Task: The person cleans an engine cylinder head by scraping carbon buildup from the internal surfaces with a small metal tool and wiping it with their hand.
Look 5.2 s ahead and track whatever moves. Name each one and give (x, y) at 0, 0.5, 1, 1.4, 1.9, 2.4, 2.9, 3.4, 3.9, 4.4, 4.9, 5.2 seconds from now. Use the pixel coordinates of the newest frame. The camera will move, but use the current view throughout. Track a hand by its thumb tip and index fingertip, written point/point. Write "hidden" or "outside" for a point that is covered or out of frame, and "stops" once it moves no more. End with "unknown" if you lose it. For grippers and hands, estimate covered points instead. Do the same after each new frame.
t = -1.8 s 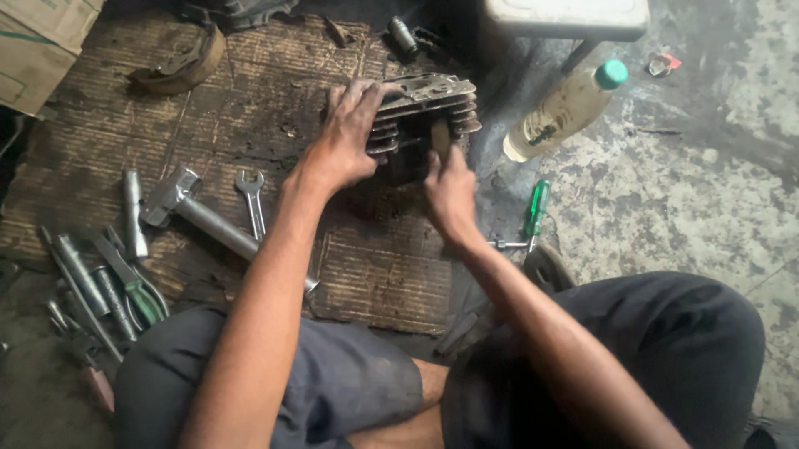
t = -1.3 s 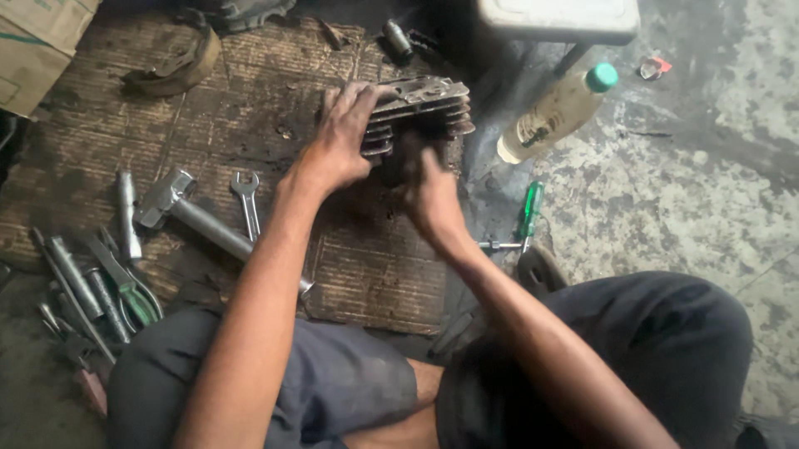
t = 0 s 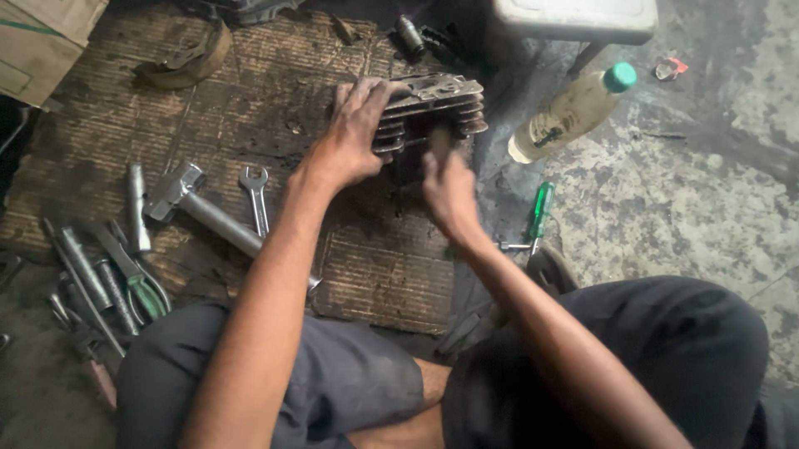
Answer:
flat metal scraper blade: (439, 143) (449, 135) (418, 151) (448, 137) (442, 143) (426, 150) (416, 145) (452, 151) (448, 147) (471, 111) hidden hidden
right hand: (428, 154)/(439, 162) (443, 154)/(451, 158) (414, 170)/(424, 167) (441, 155)/(443, 155) (441, 161)/(444, 161) (435, 178)/(436, 156) (419, 159)/(421, 169) (439, 150)/(442, 124) (435, 157)/(441, 128) (448, 125)/(451, 124) (416, 236)/(420, 229) (421, 233)/(426, 223)

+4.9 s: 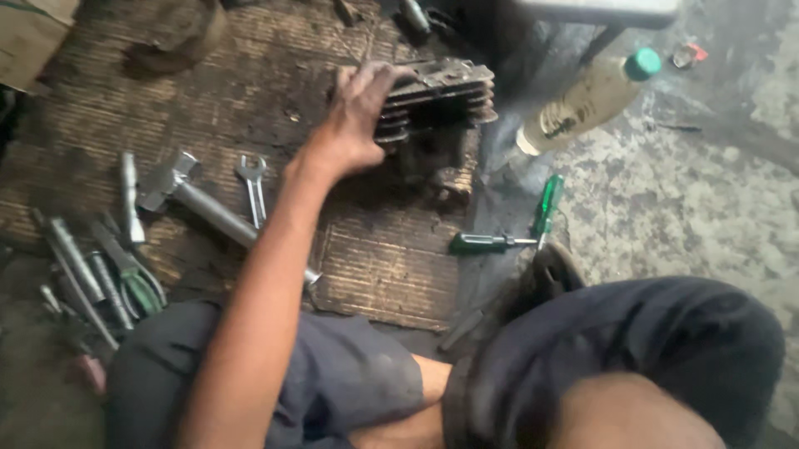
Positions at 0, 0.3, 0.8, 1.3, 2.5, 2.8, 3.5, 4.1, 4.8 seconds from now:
flat metal scraper blade: hidden hidden hidden (446, 144) (426, 135) (437, 136) (447, 60) (427, 72) (452, 134)
left hand: (376, 140)/(409, 71) (374, 144)/(406, 73) (371, 150)/(401, 79) (379, 146)/(408, 76) (376, 146)/(407, 75) (371, 150)/(405, 77) (373, 127)/(390, 64) (369, 118)/(391, 51) (372, 149)/(405, 69)
right hand: (420, 235)/(423, 227) (425, 231)/(430, 221) (434, 244)/(443, 230) (453, 162)/(469, 144) (417, 164)/(435, 125) (438, 158)/(436, 115) (461, 83)/(464, 59) (441, 102)/(433, 89) (455, 148)/(454, 134)

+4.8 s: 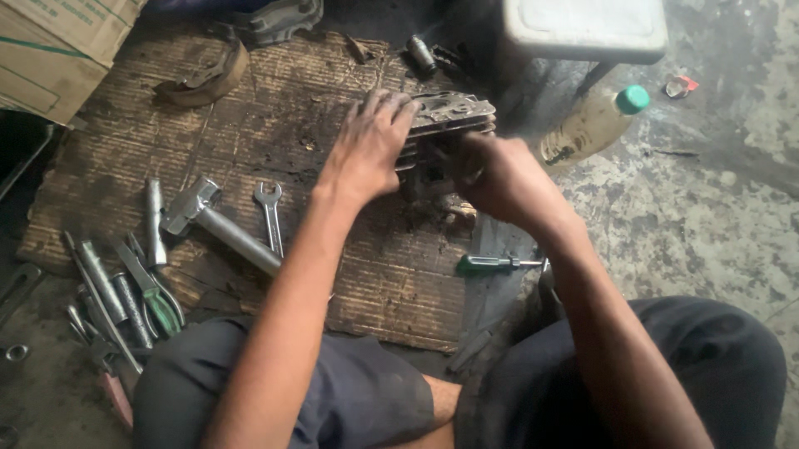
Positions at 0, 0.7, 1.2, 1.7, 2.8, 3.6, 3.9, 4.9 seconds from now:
flat metal scraper blade: (457, 160) (453, 127) (397, 144) (465, 180) (457, 154) (425, 163) (432, 162) (438, 158)
left hand: (382, 174)/(412, 100) (384, 175)/(403, 76) (363, 141)/(402, 76) (392, 178)/(408, 90) (394, 170)/(419, 101) stops
right hand: (460, 172)/(459, 159) (469, 136)/(480, 135) (424, 151)/(421, 134) (477, 175)/(478, 174) (453, 152)/(467, 157) (430, 165)/(425, 193) (435, 162)/(440, 184) (440, 158)/(445, 175)

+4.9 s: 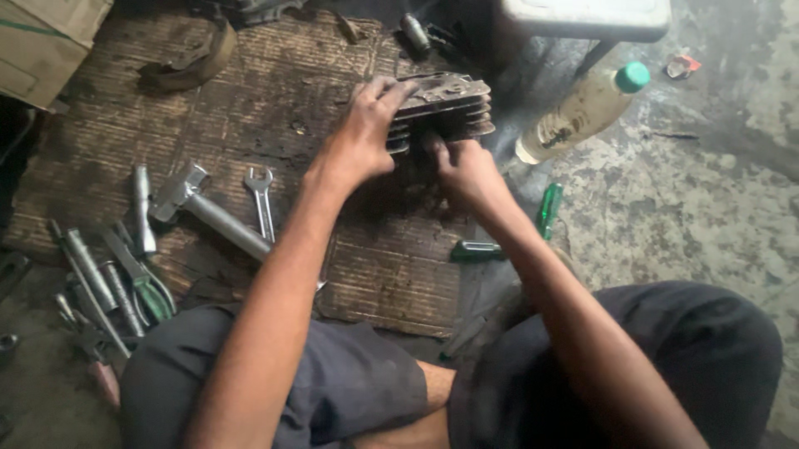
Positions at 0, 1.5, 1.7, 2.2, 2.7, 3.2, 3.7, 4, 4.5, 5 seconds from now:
flat metal scraper blade: (432, 141) (414, 146) (414, 147) (436, 146) (462, 138) (455, 140) (445, 137) (453, 132) (439, 148) (454, 141)
left hand: (384, 153)/(413, 80) (388, 151)/(418, 82) (387, 146)/(419, 83) (402, 148)/(415, 78) (397, 146)/(417, 80) (382, 154)/(422, 80) (390, 151)/(424, 84) stops
right hand: (434, 141)/(440, 159) (420, 133)/(414, 159) (416, 132)/(407, 157) (434, 154)/(436, 165) (449, 164)/(459, 171) (451, 143)/(453, 156) (439, 146)/(446, 158) (451, 129)/(458, 138) (451, 143)/(444, 155) (454, 146)/(457, 156)

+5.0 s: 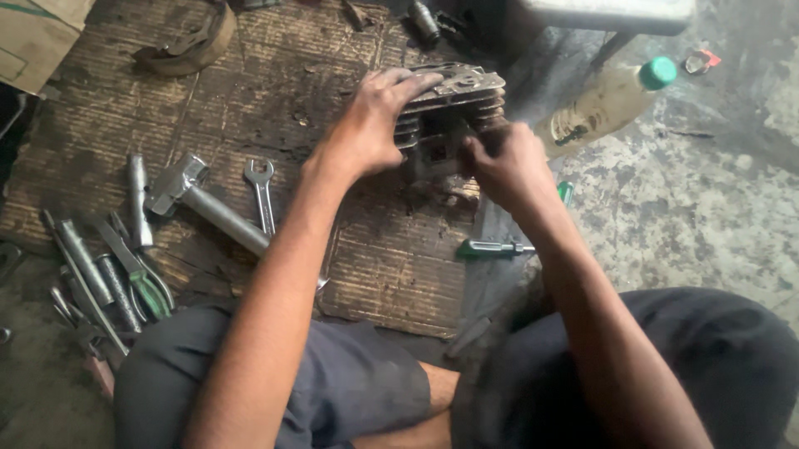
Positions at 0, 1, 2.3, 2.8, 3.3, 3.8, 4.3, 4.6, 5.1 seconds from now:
flat metal scraper blade: (466, 135) (444, 127) (451, 129) (449, 129) (435, 127) (443, 126) (437, 129) (446, 128) (440, 125)
right hand: (466, 141)/(468, 150) (461, 129)/(452, 154) (449, 134)/(443, 154) (443, 137)/(462, 151) (444, 128)/(429, 145) (438, 139)/(449, 154) (448, 123)/(437, 146) (437, 139)/(452, 157) (450, 122)/(440, 153)

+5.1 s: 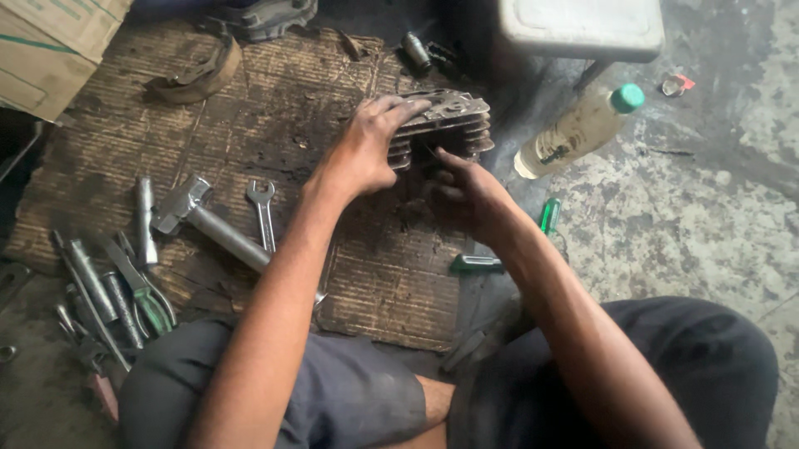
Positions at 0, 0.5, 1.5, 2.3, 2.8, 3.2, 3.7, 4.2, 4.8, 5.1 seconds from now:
flat metal scraper blade: (431, 150) (424, 154) (452, 158) (460, 132) (463, 100) (450, 109) (445, 185) (453, 166) (423, 171) (418, 170)
finned engine cylinder head: (432, 131) (432, 134) (434, 134) (430, 134) (427, 150) (428, 154) (430, 135) stops
left hand: (389, 161)/(425, 98) (390, 163)/(424, 101) (401, 180)/(426, 101) (414, 104)/(409, 103) (409, 104)/(411, 97) (420, 120)/(410, 110) (404, 97)/(405, 105) (401, 97)/(400, 92) (398, 93)/(397, 110) (375, 78)/(401, 96)
right hand: (440, 147)/(432, 175) (433, 157)/(424, 177) (445, 167)/(464, 146) (463, 141)/(471, 183) (447, 118)/(442, 108) (441, 128)/(437, 122) (461, 208)/(464, 211) (451, 171)/(467, 167) (422, 171)/(431, 171) (423, 168)/(413, 184)

